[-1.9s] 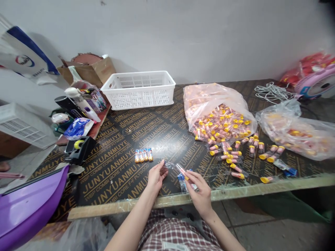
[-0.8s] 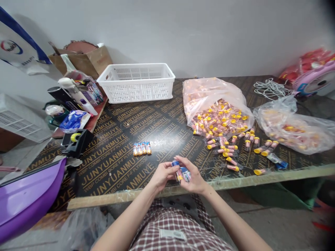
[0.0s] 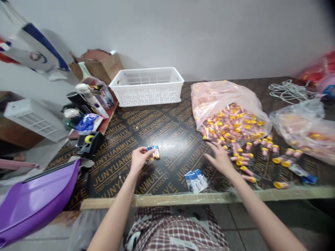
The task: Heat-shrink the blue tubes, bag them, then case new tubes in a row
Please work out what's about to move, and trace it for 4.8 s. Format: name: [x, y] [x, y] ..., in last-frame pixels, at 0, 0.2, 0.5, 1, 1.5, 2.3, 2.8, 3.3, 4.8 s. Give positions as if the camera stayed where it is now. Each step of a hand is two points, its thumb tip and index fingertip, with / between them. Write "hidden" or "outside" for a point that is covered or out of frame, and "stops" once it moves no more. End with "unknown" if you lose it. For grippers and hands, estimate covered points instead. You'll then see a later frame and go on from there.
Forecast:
pink tube with yellow cap: [151, 155] [136, 154] [138, 154] stops
clear sleeve with blue top: [150, 149] [136, 149] [140, 149] stops
pink tube with yellow cap: hidden hidden hidden [209, 166] [209, 171] [196, 171] [185, 172] [185, 176] [137, 153]
clear sleeve with blue top: hidden hidden hidden hidden [194, 173] [179, 165] [175, 163] [181, 164] [137, 147]
left hand: [156, 151]/[151, 151] [141, 147]/[135, 149] [158, 151]/[155, 151] [191, 178]/[190, 179] [191, 176]/[188, 176] [176, 161]/[175, 164] [180, 164]/[175, 161] [186, 169]/[185, 166] [141, 150]/[138, 151]
right hand: [206, 154]/[206, 143] [218, 151]/[215, 145] [214, 150]/[212, 148] [203, 166]/[200, 158] [202, 170]/[204, 169] [198, 179]/[196, 171] [192, 180]/[187, 175] [191, 183]/[191, 167] [164, 157]/[165, 145]

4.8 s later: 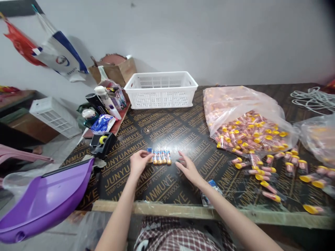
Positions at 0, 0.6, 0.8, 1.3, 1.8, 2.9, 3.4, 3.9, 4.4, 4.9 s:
clear sleeve with blue top: [150, 151] [153, 153] [154, 154] [156, 156] stops
pink tube with yellow cap: hidden hidden hidden hidden hidden [216, 186] [201, 185] [206, 198] [206, 198] [203, 195]
clear sleeve with blue top: hidden hidden hidden hidden [201, 187] [192, 173] [192, 175] [202, 185] [203, 186] [199, 183]
left hand: [155, 155]/[151, 155] [162, 152]/[156, 152] [173, 156]/[172, 149] [203, 183]/[198, 181] [202, 186]/[202, 187] [190, 171]/[188, 173] [195, 174]/[193, 171] [209, 191]/[207, 187] [209, 192]/[209, 188] [206, 189]/[205, 186]
right hand: [177, 164]/[178, 151] [178, 162]/[175, 155] [182, 166]/[180, 157] [235, 164]/[230, 160] [227, 175]/[221, 167] [220, 194]/[217, 186] [213, 195]/[206, 190] [210, 204]/[203, 180] [212, 207]/[205, 179] [206, 204]/[202, 176]

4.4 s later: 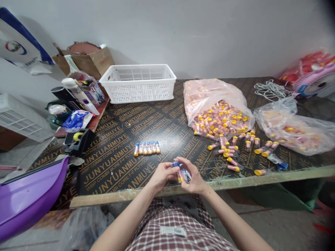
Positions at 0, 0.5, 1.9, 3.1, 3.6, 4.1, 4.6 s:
pink tube with yellow cap: [179, 175] [177, 173] [131, 151] stops
clear sleeve with blue top: [176, 165] [173, 164] [132, 147] stops
pink tube with yellow cap: hidden hidden [195, 155] [189, 161] [182, 162] [175, 165] [179, 172]
clear sleeve with blue top: hidden hidden [181, 169] [171, 159] [170, 157] [165, 155] [176, 163]
left hand: [180, 169]/[182, 167] [178, 167]/[179, 166] [181, 170]/[179, 167] [171, 159]/[169, 159] [166, 154]/[166, 159] [170, 157]/[166, 153] [179, 165]/[180, 171]
right hand: [184, 181]/[178, 159] [180, 180]/[175, 157] [195, 154]/[193, 151] [193, 167]/[193, 162] [187, 170]/[184, 164] [182, 171]/[178, 169] [184, 176]/[181, 155]

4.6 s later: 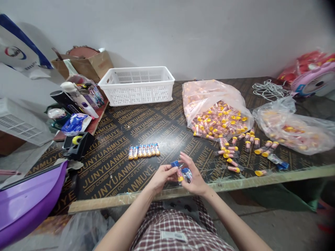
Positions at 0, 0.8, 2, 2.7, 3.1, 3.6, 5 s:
pink tube with yellow cap: [179, 175] [180, 177] [127, 155] stops
clear sleeve with blue top: [176, 165] [176, 167] [127, 150] stops
pink tube with yellow cap: hidden hidden hidden [196, 157] [192, 160] [189, 165] [182, 168]
clear sleeve with blue top: hidden hidden hidden hidden [180, 172] [171, 163] [163, 160]
left hand: [178, 168]/[180, 173] [180, 172]/[181, 176] [130, 145]/[126, 154] [179, 171]/[179, 171] [178, 173]/[178, 174] [171, 164]/[168, 160] [160, 156]/[161, 162]

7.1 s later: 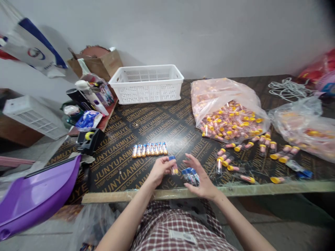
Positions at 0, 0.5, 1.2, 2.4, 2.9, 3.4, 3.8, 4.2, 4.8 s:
pink tube with yellow cap: [174, 168] [130, 152] stops
clear sleeve with blue top: [172, 160] [132, 148] stops
pink tube with yellow cap: hidden hidden [224, 161] [190, 166] [183, 170] [189, 178] [189, 179] [185, 171] [174, 163]
clear sleeve with blue top: hidden hidden [188, 172] [175, 161] [175, 161] [186, 168] [187, 168] [182, 161] [171, 155]
left hand: [176, 160]/[175, 163] [131, 145]/[127, 149] [186, 172]/[186, 173] [171, 157]/[170, 159] [177, 160]/[175, 157] [189, 169]/[190, 172] [189, 170]/[190, 173] [184, 161]/[185, 165] [173, 154]/[172, 158]
right hand: [188, 182]/[189, 157] [213, 163]/[212, 158] [216, 164]/[216, 154] [195, 174]/[193, 165] [192, 177]/[184, 169] [192, 183]/[187, 161] [193, 185]/[189, 162] [188, 177]/[184, 154] [179, 173]/[179, 150]

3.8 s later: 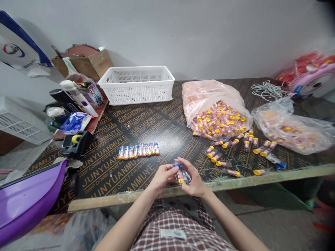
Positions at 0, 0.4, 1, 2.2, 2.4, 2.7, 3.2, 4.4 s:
pink tube with yellow cap: [180, 176] [176, 169] [165, 162] [126, 154] stops
clear sleeve with blue top: [177, 166] [172, 160] [162, 154] [127, 149] stops
pink tube with yellow cap: hidden hidden hidden hidden hidden [201, 155] [194, 161] [178, 168]
clear sleeve with blue top: hidden hidden hidden hidden hidden [178, 171] [180, 170] [167, 161]
left hand: [179, 168]/[181, 171] [174, 160]/[175, 164] [163, 153]/[163, 157] [143, 151]/[144, 150] [178, 171]/[175, 169] [177, 171]/[177, 172] [179, 173]/[177, 174] [163, 156]/[163, 160]
right hand: [183, 183]/[179, 160] [179, 174]/[174, 153] [170, 172]/[169, 149] [193, 147]/[195, 142] [202, 153]/[206, 145] [196, 157]/[197, 149] [195, 163]/[191, 159] [183, 174]/[179, 165]

